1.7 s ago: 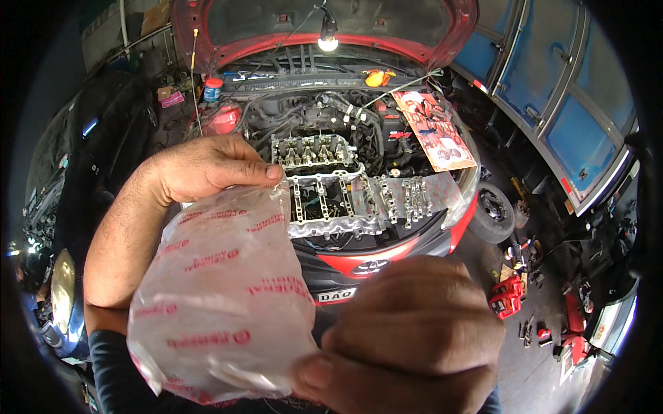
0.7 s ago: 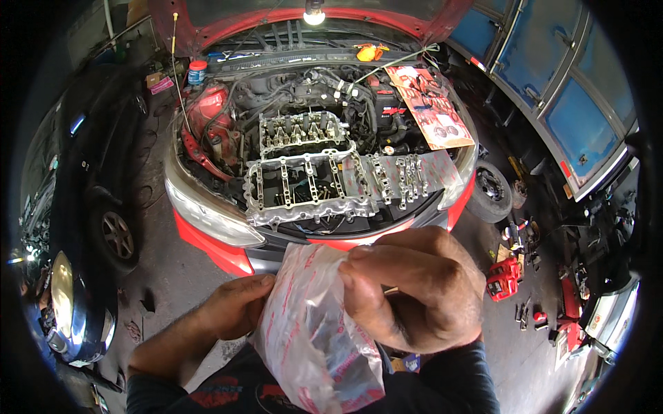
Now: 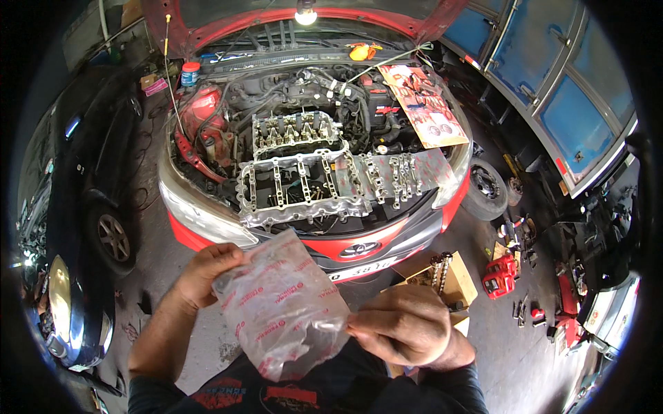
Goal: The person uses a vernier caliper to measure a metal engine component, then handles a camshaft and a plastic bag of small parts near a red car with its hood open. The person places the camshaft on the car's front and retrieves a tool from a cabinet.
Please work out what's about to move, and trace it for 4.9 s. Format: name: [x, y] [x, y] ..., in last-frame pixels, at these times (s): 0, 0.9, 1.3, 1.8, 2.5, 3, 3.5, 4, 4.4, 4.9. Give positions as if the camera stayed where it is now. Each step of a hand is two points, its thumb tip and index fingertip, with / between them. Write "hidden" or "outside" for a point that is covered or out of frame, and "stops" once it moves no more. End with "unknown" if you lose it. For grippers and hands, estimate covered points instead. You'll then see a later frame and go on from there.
clear plastic parts bag with red print: [282, 307] [211, 291] [231, 305] [289, 278] [469, 171] [441, 100] [430, 103] [430, 103] [428, 103] [433, 98]
large aluminium camshaft bearing cap: [374, 179] [374, 179] [374, 179] [374, 179] [374, 179] [373, 169] [368, 167] [381, 161] [382, 156] [401, 139]
left hand: [237, 252]/[242, 261] [214, 201]/[214, 213] [239, 258]/[244, 264] [308, 283]/[315, 286] [327, 213]/[328, 220] [377, 178]/[359, 171] [365, 168]/[354, 168] [358, 164]/[365, 160] [355, 160]/[363, 157] [373, 148]/[384, 148]
right hand: [355, 330]/[353, 316] [264, 313]/[266, 344] [281, 345]/[274, 332] [314, 296]/[320, 245] [472, 188]/[477, 179] [450, 106]/[450, 102] [440, 106]/[440, 105] [439, 109]/[439, 109] [438, 105]/[442, 102] [411, 142]/[406, 136]

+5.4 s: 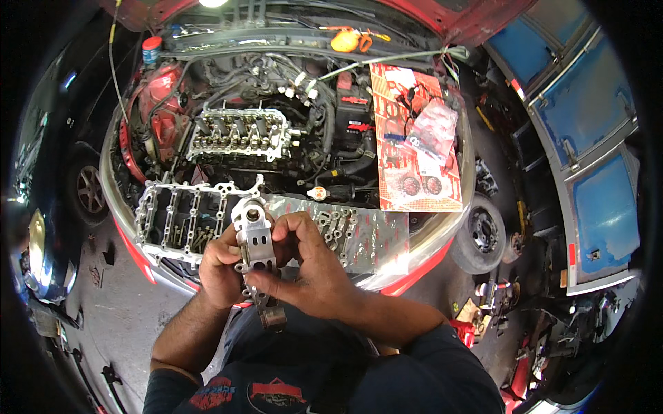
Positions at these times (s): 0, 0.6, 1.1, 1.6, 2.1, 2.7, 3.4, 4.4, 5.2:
large aluminium camshaft bearing cap: [258, 259] [69, 360] hidden [126, 378] [250, 276] [251, 237] [97, 222] hidden hidden
left hand: [226, 252]/[268, 221] [74, 327]/[93, 303] [60, 357]/[69, 351] [140, 333]/[149, 311] [197, 346]/[196, 344] [188, 357]/[187, 361] [81, 296]/[84, 283] unknown
right hand: [253, 278]/[274, 236] [281, 336]/[283, 318] [282, 348]/[288, 341] [181, 343]/[175, 357] [278, 249]/[305, 247] [284, 249]/[310, 235] [248, 332]/[271, 332] [242, 333]/[253, 315] [172, 365]/[176, 359]

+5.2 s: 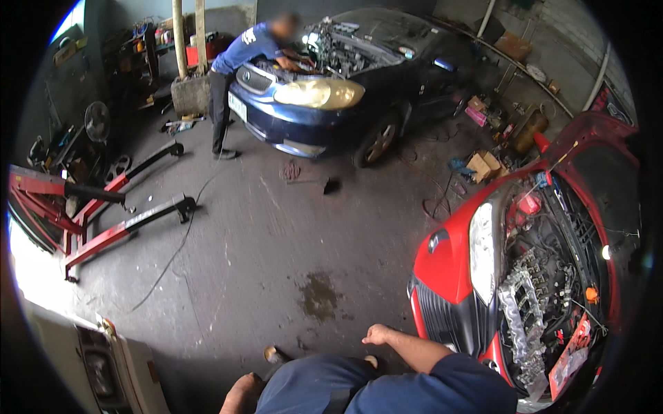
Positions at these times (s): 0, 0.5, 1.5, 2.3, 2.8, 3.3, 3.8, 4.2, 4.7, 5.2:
grey cabinet door with brown inner face: hidden hidden hidden hidden [64, 105] [64, 105] [64, 105] [62, 104] [67, 107] [59, 124]
left hand: [265, 385]/[261, 385] [203, 315]/[204, 321] [148, 167]/[149, 167] [142, 162]/[143, 162] [124, 140]/[124, 141] [115, 105]/[115, 105] [89, 102]/[88, 103] [73, 100]/[71, 101] [75, 101]/[73, 103] [72, 114]/[70, 117]
right hand: [360, 342]/[368, 342] [347, 303]/[356, 306] [250, 148]/[257, 147] [171, 93]/[172, 94] [185, 96]/[187, 97] [162, 99]/[162, 100] [132, 88]/[132, 89] [138, 100]/[140, 100] [100, 103]/[100, 105] [65, 113]/[63, 111]

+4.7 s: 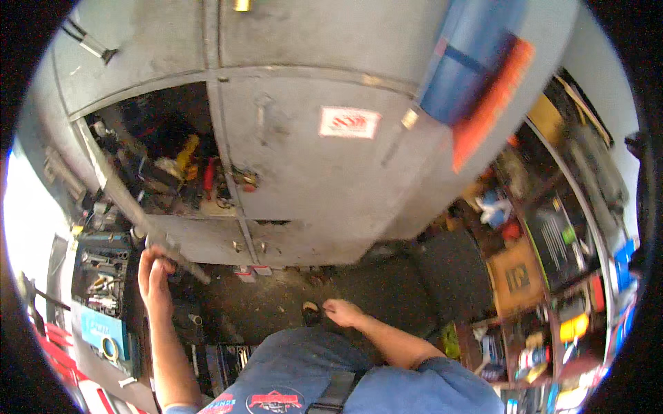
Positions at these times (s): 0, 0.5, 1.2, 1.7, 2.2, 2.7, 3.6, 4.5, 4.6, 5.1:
grey cabinet door with brown inner face: [135, 210] [90, 244] [97, 246] [101, 244] [101, 239] [102, 241] hidden hidden hidden hidden
dark maroon rag: [166, 140] [157, 146] [171, 129] [168, 131] [175, 130] [169, 122] hidden hidden hidden hidden
left hand: [160, 264]/[159, 252] [117, 326]/[108, 325] [111, 330]/[104, 325] [114, 334]/[110, 330] [113, 331]/[108, 328] [110, 329]/[106, 326] [188, 263]/[176, 232] [555, 357]/[557, 358] [565, 357]/[564, 360] [580, 352]/[584, 346]
right hand: [326, 313]/[324, 307] [163, 180]/[176, 148] [180, 150]/[190, 132] [184, 168]/[178, 156] [180, 150]/[194, 133] [181, 127]/[195, 132] [324, 308]/[334, 304] outside outside [234, 364]/[230, 356]

